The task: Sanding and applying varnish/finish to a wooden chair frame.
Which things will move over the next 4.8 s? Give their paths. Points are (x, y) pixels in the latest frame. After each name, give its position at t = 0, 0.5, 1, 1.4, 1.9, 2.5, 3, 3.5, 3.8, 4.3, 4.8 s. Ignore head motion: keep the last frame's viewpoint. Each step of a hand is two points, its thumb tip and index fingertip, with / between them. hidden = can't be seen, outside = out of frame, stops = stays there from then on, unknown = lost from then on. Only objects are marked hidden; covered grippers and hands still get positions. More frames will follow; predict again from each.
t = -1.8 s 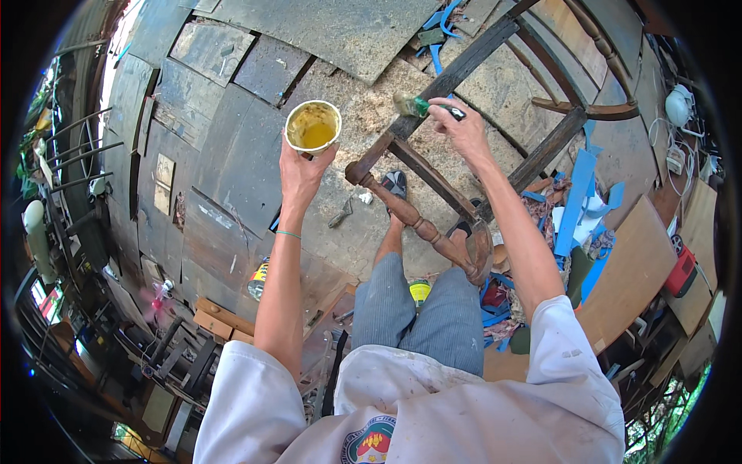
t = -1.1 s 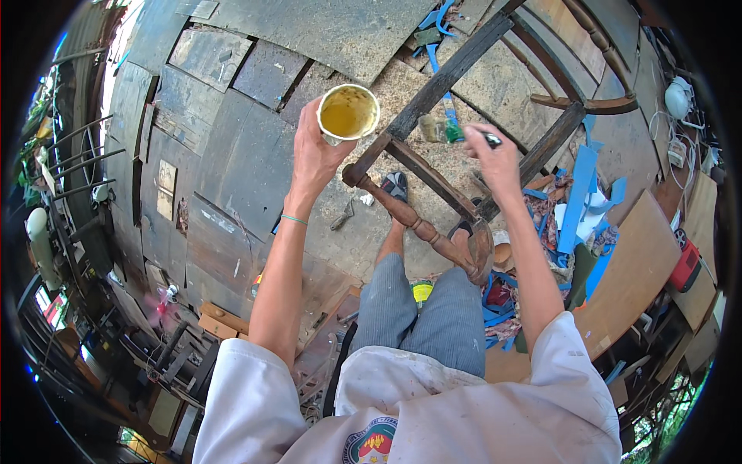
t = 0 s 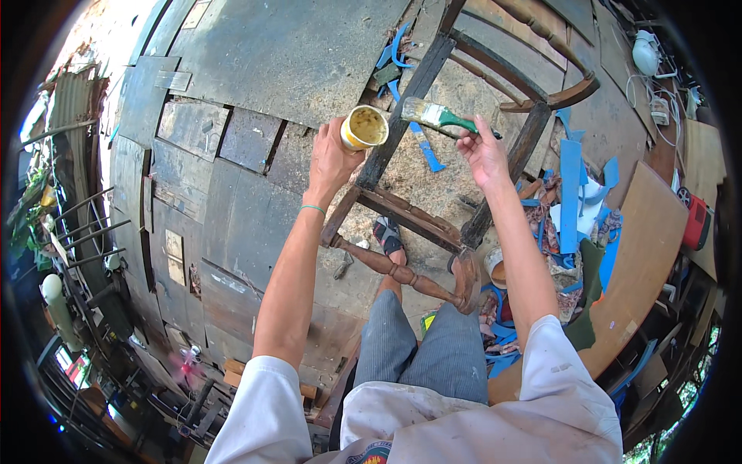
yellow paper cup of varnish: (364, 129) (327, 140) (314, 153) (327, 154) (341, 155) (377, 134) (427, 144) (410, 127) (392, 125) (362, 150) (370, 157)
green-handled paintbrush: (446, 118) (436, 76) (423, 81) (438, 64) (441, 54) (482, 93) (451, 148) (494, 136) (476, 78) (442, 66) (441, 57)
left hand: (362, 150)/(349, 124) (338, 161)/(315, 133) (334, 171)/(309, 145) (344, 174)/(317, 146) (358, 173)/(335, 144) (381, 154)/(362, 122) (424, 164)/(421, 122) (410, 150)/(399, 115) (399, 149)/(379, 120) (378, 171)/(352, 138) (387, 176)/(364, 144)
right hand: (478, 116)/(465, 119) (437, 91)/(440, 86) (429, 75)/(430, 74) (430, 84)/(434, 70) (436, 70)/(444, 58) (493, 99)/(489, 94) (456, 154)/(451, 140) (536, 138)/(515, 136) (490, 88)/(481, 82) (439, 78)/(444, 66) (440, 68)/(441, 59)

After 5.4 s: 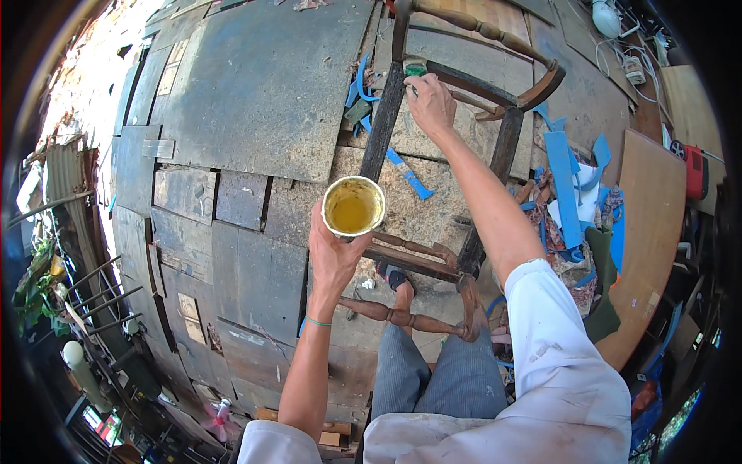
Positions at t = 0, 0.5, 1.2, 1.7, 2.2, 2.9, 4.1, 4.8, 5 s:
yellow paper cup of varnish: (352, 208) (352, 209) (361, 207) (368, 209) (369, 213) (351, 217) (443, 192) (445, 184) (445, 177)
green-handled paintbrush: (414, 73) (474, 97) (489, 102) (502, 101) (491, 93) (479, 84) (487, 196) (539, 198) (531, 200)
left hand: (371, 227)/(346, 198) (372, 228)/(347, 202) (380, 228)/(356, 200) (388, 231)/(364, 203) (388, 235)/(366, 204) (378, 238)/(348, 205) (439, 214)/(437, 173) (443, 205)/(437, 169) (444, 199)/(437, 164)
right hand: (411, 90)/(411, 81) (466, 111)/(469, 100) (479, 114)/(482, 105) (488, 114)/(494, 105) (478, 99)/(489, 96) (473, 76)/(482, 88) (494, 195)/(482, 190) (570, 202)/(553, 196) (561, 207)/(544, 202)

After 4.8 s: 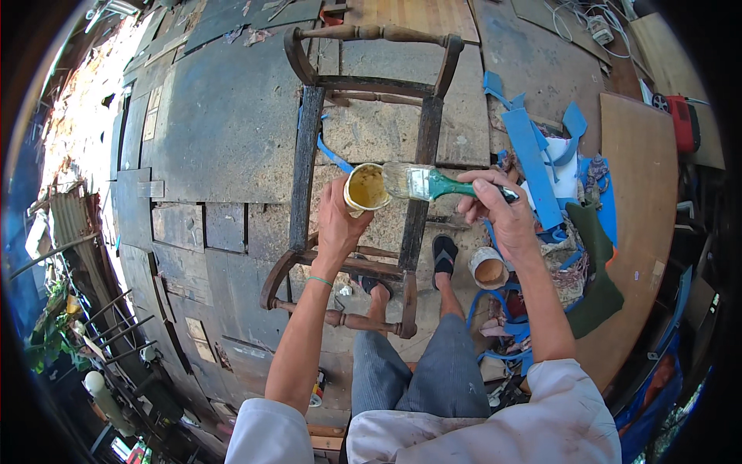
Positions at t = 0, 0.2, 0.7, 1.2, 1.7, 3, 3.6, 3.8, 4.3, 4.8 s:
yellow paper cup of varnish: (368, 189) (366, 182) (331, 194) (322, 201) (315, 211) (211, 306) (329, 379) (358, 381) (360, 394) (360, 391)
green-handled paintbrush: (444, 186) (441, 189) (419, 103) (422, 101) (385, 98) (420, 201) (349, 265) (319, 220) (284, 198) (303, 216)
left hand: (371, 209)/(355, 177) (370, 203)/(354, 172) (346, 212)/(322, 188) (338, 217)/(314, 197) (331, 225)/(307, 204) (236, 299)/(219, 291) (351, 373)/(328, 370) (375, 375)/(354, 374) (378, 387)/(357, 387) (378, 386)/(357, 387)
right hand: (482, 182)/(464, 180) (477, 189)/(461, 187) (418, 121)/(419, 106) (416, 118)/(424, 102) (379, 118)/(389, 100) (437, 204)/(441, 187) (369, 239)/(368, 232) (320, 195)/(325, 195) (287, 192)/(289, 174) (309, 192)/(311, 187)

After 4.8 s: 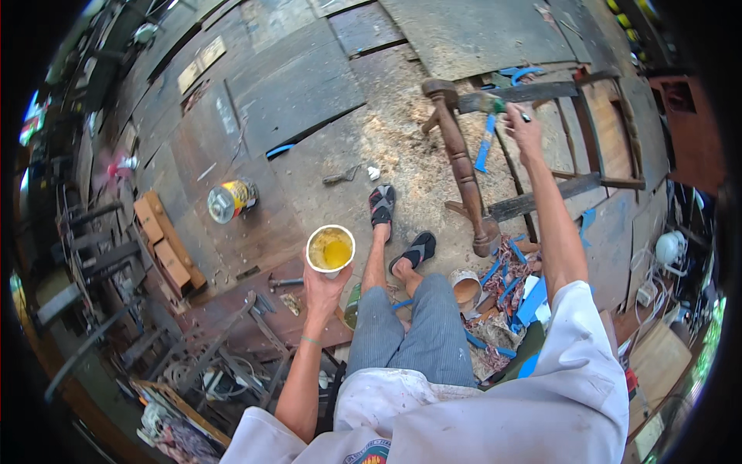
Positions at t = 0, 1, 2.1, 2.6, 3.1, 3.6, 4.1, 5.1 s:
yellow paper cup of varnish: (330, 249) (285, 238) (277, 241) stops
green-handled paintbrush: (496, 106) (316, 226) (283, 242) stops
left hand: (348, 264)/(324, 243) (301, 236)/(285, 239) (312, 274)/(303, 276) (318, 301)/(304, 298) (351, 339)/(340, 324) (346, 334)/(340, 312) (288, 305)/(282, 275) (336, 316)/(325, 298)
right hand: (510, 105)/(507, 104) (331, 237)/(332, 237) (321, 248)/(318, 232) (407, 233)/(407, 214) unknown

